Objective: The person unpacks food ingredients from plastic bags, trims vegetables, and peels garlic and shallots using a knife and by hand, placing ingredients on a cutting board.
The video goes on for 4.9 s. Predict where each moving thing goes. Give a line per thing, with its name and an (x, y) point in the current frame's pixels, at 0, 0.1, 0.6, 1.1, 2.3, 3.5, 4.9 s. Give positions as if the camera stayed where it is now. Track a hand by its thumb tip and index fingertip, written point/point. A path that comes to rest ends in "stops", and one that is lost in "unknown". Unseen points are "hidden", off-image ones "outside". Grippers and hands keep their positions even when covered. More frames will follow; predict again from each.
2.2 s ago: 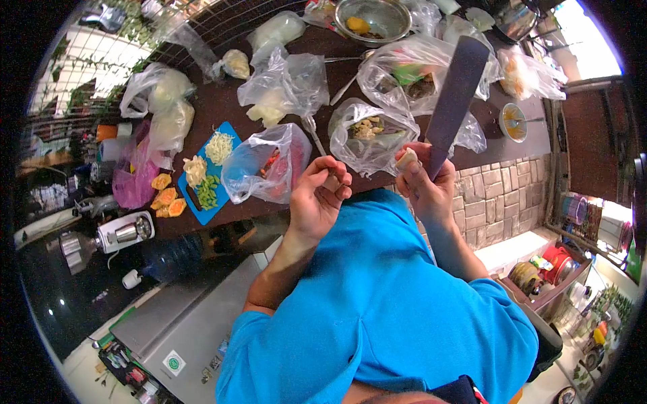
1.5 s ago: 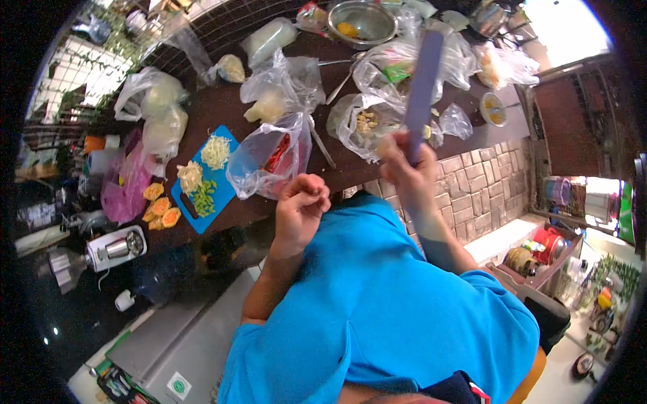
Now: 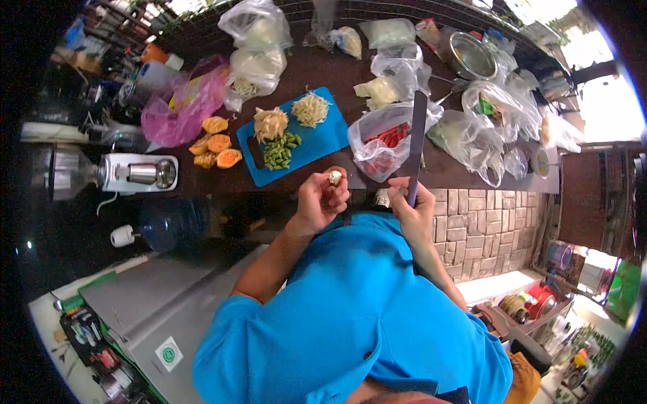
blue-purple kitchen knife: (417, 147) (407, 146) (393, 148) (388, 149) (324, 160) hidden hidden
handful of garlic cloves and shallot: (335, 178) (325, 171) (325, 135) (324, 135) (316, 136) hidden hidden
clear plastic bag with handles: (469, 143) (469, 143) (469, 143) (469, 143) (469, 143) (477, 150) (589, 194)
left hand: (325, 172)/(343, 174) (314, 167)/(329, 169) (326, 138)/(322, 133) (327, 143)/(322, 126) (307, 203)/(306, 201) (477, 146)/(480, 119) (582, 158)/(590, 148)
right hand: (390, 190)/(390, 186) (383, 192)/(383, 187) (372, 192)/(372, 189) (370, 191)/(370, 189) (342, 182)/(347, 174) (497, 167)/(494, 164) (591, 186)/(584, 175)

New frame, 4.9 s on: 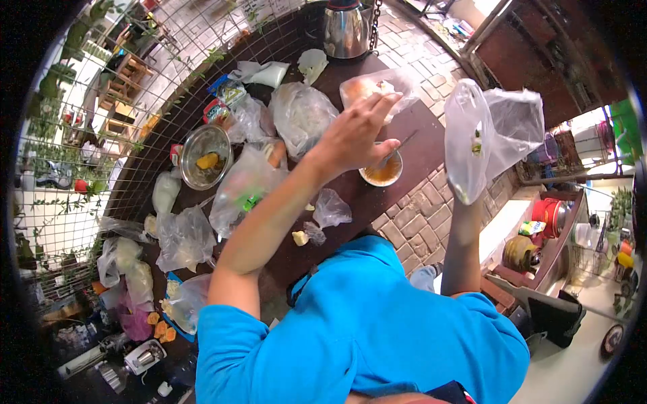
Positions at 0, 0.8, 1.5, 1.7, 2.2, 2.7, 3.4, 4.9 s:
clear plastic bag with handles: (490, 133) (436, 98) (437, 81) (436, 81) (434, 85) (433, 78) (413, 64) (374, 75)
white plastic bag of vegetable scraps: (379, 91) (393, 91) (382, 87) (383, 86) (389, 90) (389, 94) (382, 88) (376, 92)
left hand: (396, 136)/(402, 99) (392, 94)/(386, 69) (370, 81)/(375, 51) (369, 75)/(372, 51) (386, 97)/(384, 75) (383, 89)/(385, 84) (366, 81)/(364, 62) (356, 57)/(346, 49)
right hand: (479, 129)/(459, 117) (466, 85)/(461, 80) (449, 53)/(452, 43) (446, 53)/(450, 39) (446, 56)/(452, 44) (444, 51)/(453, 38) (411, 42)/(418, 20) (402, 80)/(397, 41)

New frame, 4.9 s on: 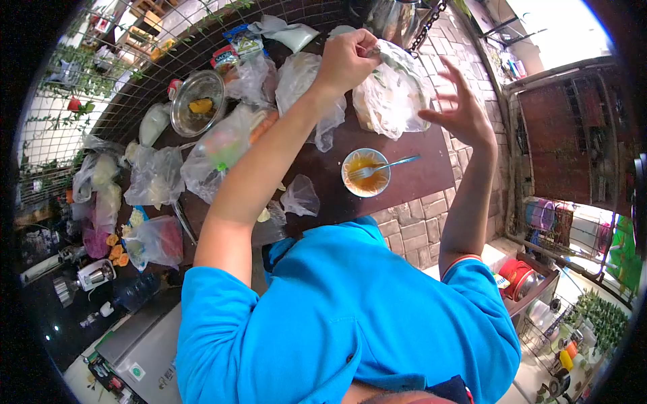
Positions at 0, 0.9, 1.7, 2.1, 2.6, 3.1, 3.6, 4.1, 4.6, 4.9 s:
clear plastic bag with handles: (397, 83) (412, 86) (437, 76) (446, 78) (468, 73) (481, 78) (496, 84) (493, 83) (249, 183) (176, 247)
leafy celery sprig: (396, 65) (402, 68) (438, 58) (454, 70) (472, 54) (492, 51) (511, 55) (517, 55) (264, 144) (168, 240)
white plastic bag of vegetable scraps: (382, 106) (382, 106) (382, 106) (382, 106) (382, 106) (398, 104) (400, 101) (391, 99) stops
left hand: (385, 58)/(378, 44) (387, 44)/(385, 41) (380, 32)/(379, 13) (369, 62)/(365, 43) (358, 109)/(360, 88) (408, 97)/(400, 69) (399, 96)/(395, 92) (426, 101)/(423, 82) (225, 236)/(235, 209) (176, 256)/(169, 240)
right hand: (423, 104)/(438, 59) (450, 85)/(449, 84) (464, 76)/(466, 66) (471, 80)/(470, 74) (513, 86)/(515, 78) (514, 95)/(509, 77) (542, 106)/(532, 88) (542, 112)/(528, 95) (325, 137)/(306, 121) (200, 237)/(201, 222)

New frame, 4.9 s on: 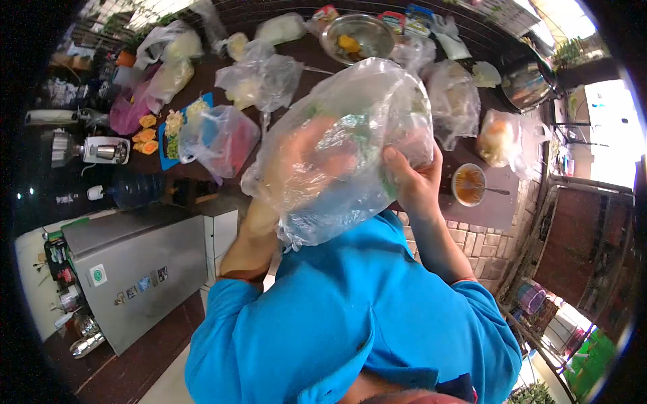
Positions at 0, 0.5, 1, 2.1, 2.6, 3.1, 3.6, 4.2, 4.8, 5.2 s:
clear plastic bag with handles: (344, 146) (203, 175) (220, 149) (261, 91) (159, 148) (152, 180) (158, 167) (161, 153) (177, 165) (229, 149)
leafy celery sprig: (354, 131) (175, 167) (136, 185) (188, 129) stops
left hand: (346, 156)/(350, 132) (183, 180)/(189, 163) (135, 194)/(134, 172) (186, 142)/(184, 130) (136, 178)/(127, 134) (137, 154)/(142, 146) (153, 162)/(158, 150) (133, 150)/(143, 136) (157, 161)/(167, 141) (182, 158)/(182, 134)
right hand: (388, 152)/(394, 139) (229, 167)/(232, 153) (252, 164)/(266, 139) (301, 95)/(310, 88) (189, 143)/(193, 132) (147, 195)/(136, 162) (149, 188)/(148, 172) (168, 181)/(191, 152) (179, 154)/(182, 141) (279, 145)/(275, 137)

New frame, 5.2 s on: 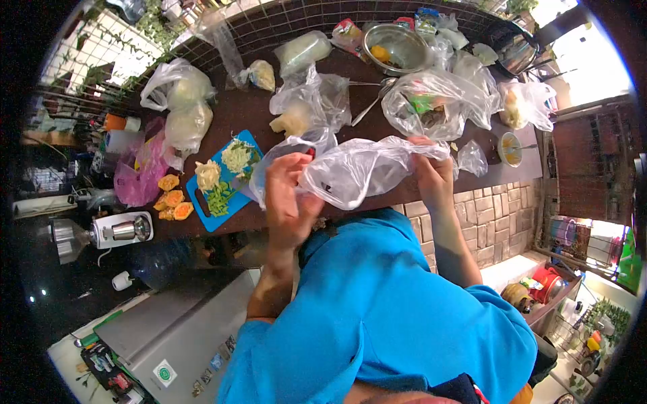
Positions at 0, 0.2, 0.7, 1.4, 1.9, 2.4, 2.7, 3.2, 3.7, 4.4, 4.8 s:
clear plastic bag with handles: (364, 170) (393, 154) (404, 152) (388, 141) (393, 146) stops
clear plastic bag with carrot and green packet: (430, 104) (430, 104) (430, 104) (446, 95) (438, 98) (439, 95) (437, 89) (436, 88) (430, 86) (441, 92) (441, 92)
left hand: (321, 191)/(304, 163) (389, 194)/(372, 161) (387, 157)/(381, 142) (423, 161)/(426, 145) (418, 156)/(422, 144) (435, 133)/(443, 108) (432, 140)/(436, 114) (425, 151)/(428, 127) (425, 149)/(426, 126) (400, 203)/(396, 205) (239, 214)/(231, 211)
right hand: (413, 153)/(406, 147) (411, 173)/(407, 160) (435, 167)/(432, 151) (470, 103)/(470, 76) (438, 96)/(428, 85) (439, 93)/(425, 75) (439, 70)/(435, 66) (435, 88)/(426, 70) (432, 89)/(431, 72) (431, 164)/(420, 151) (316, 228)/(306, 224)

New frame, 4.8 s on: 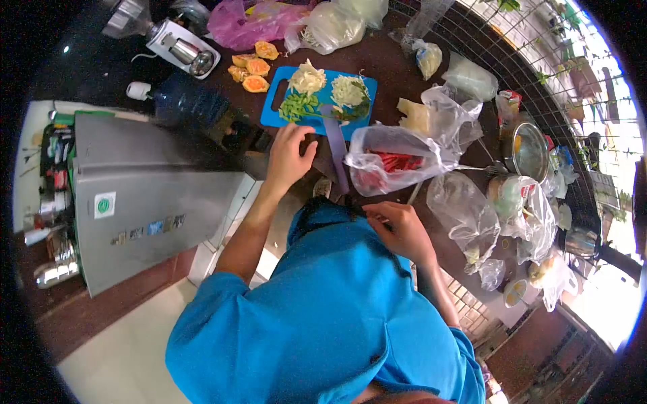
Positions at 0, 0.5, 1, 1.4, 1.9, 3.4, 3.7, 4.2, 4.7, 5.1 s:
blue-purple kitchen knife: (336, 149) (341, 144) (338, 144) (337, 155) (348, 152) (462, 242) (477, 204) (480, 172) (437, 188) (463, 183)
leafy celery sprig: (342, 114) (342, 114) (330, 100) (261, 59) (270, 71) (407, 77) stops
clear plastic bag of red chilies: (394, 161) (394, 161) (394, 161) (394, 161) (394, 161) (394, 161) (394, 161) (396, 167) (382, 176) (387, 172)
left hand: (315, 141)/(311, 132) (315, 117)/(316, 112) (300, 103)/(301, 97) (252, 79)/(258, 72) (253, 92)/(264, 90) (386, 144)/(410, 102) (369, 185)/(390, 140) (386, 165)/(394, 164) (363, 187)/(382, 158) (378, 163)/(382, 156)
right hand: (374, 220)/(369, 209) (336, 173)/(343, 163) (337, 174)/(343, 165) (329, 184)/(334, 181) (333, 178)/(329, 179) (431, 236)/(428, 238) (431, 194)/(439, 199) (440, 173)/(432, 185) (402, 200)/(398, 206) (422, 187)/(416, 197)

